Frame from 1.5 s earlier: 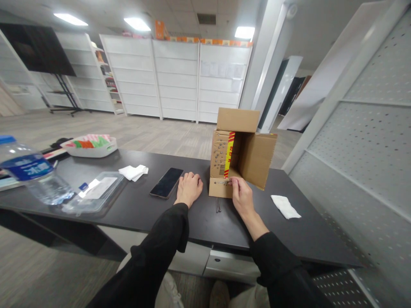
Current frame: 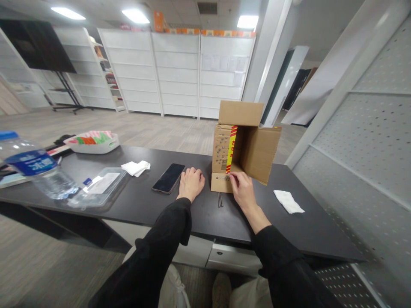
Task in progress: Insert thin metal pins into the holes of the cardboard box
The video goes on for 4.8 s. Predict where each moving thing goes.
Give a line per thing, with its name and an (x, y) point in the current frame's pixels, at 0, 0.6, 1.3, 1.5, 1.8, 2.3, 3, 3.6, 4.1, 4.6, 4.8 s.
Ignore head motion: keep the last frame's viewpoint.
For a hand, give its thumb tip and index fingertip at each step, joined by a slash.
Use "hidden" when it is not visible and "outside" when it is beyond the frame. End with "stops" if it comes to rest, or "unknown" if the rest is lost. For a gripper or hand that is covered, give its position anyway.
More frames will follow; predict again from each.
thin metal pin: (221, 199) (221, 199) (221, 199) (221, 199) (221, 199) (221, 199) (221, 199) (221, 198) (225, 186) (234, 176) (233, 177)
right hand: (231, 176)/(228, 176) (230, 177)/(228, 178) (231, 178)/(228, 180) (231, 178)/(228, 180) (228, 184)/(225, 182) (217, 207)/(217, 196) (217, 206)/(216, 196) (219, 194)/(218, 198) (228, 184)/(223, 187) (241, 176)/(234, 175) (240, 176)/(234, 175)

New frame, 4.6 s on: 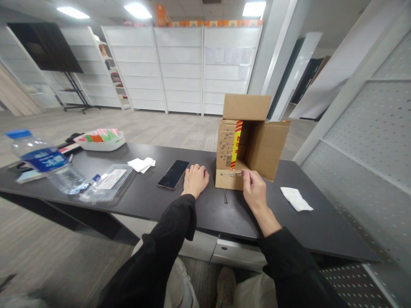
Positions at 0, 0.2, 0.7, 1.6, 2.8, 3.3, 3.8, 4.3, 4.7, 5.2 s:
right hand: (246, 173)/(239, 172) (245, 173)/(239, 172) (242, 173)/(236, 171) (239, 173)/(236, 173) (231, 191)/(225, 186) (225, 196)/(221, 190) (225, 197)/(220, 190) (223, 199)/(222, 194) (224, 199)/(222, 195) (221, 204)/(218, 193)

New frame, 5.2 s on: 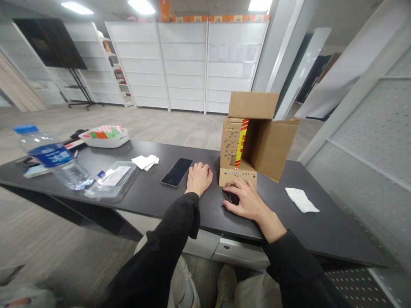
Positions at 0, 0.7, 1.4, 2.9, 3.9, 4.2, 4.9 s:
thin metal pin: (229, 196) (229, 196) (225, 194) (248, 172) (244, 172) hidden hidden
right hand: (224, 203)/(222, 192) (223, 202)/(222, 194) (223, 198)/(223, 194) (255, 171)/(248, 170) (244, 172)/(242, 172) (248, 172)/(246, 173) (294, 193)/(302, 196)

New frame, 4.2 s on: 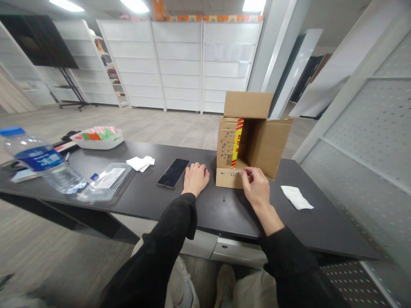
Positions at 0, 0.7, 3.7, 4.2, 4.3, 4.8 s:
folded white tissue: (297, 198) (293, 194) hidden hidden hidden (272, 208)
right hand: (244, 171)/(242, 172) (289, 191)/(297, 194) unknown

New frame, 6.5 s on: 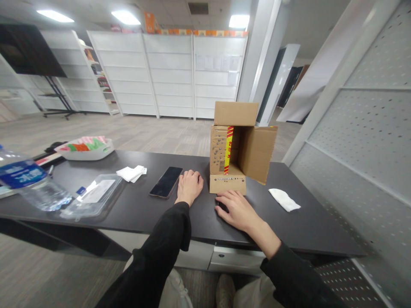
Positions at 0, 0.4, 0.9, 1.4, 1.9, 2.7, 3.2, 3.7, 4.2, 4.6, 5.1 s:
thin metal pin: (218, 203) (222, 189) (238, 177) (239, 177) (237, 177) (236, 177) (235, 177) (233, 177) (235, 177) (235, 176) hidden
right hand: (216, 207)/(214, 203) (225, 189)/(220, 193) (247, 174)/(240, 175) (247, 175)/(240, 176) (243, 175)/(237, 176) (239, 179)/(237, 176) (238, 181)/(234, 177) (237, 181)/(231, 178) (239, 181)/(234, 178) (239, 181)/(233, 178) (243, 182)/(238, 173)

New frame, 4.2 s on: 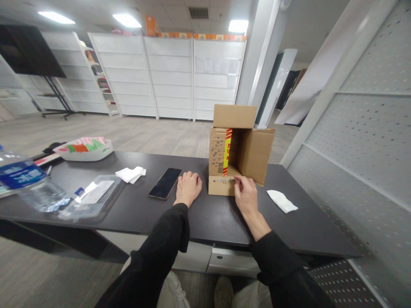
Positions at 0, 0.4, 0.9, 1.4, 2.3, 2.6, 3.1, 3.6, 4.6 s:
right hand: (237, 183)/(232, 179) (238, 183)/(232, 179) (241, 184)/(236, 174) (231, 187)/(225, 179) (221, 188)/(218, 182) (219, 187)/(216, 183) (219, 183)/(218, 182) (216, 181)/(217, 181) (217, 181)/(217, 181)

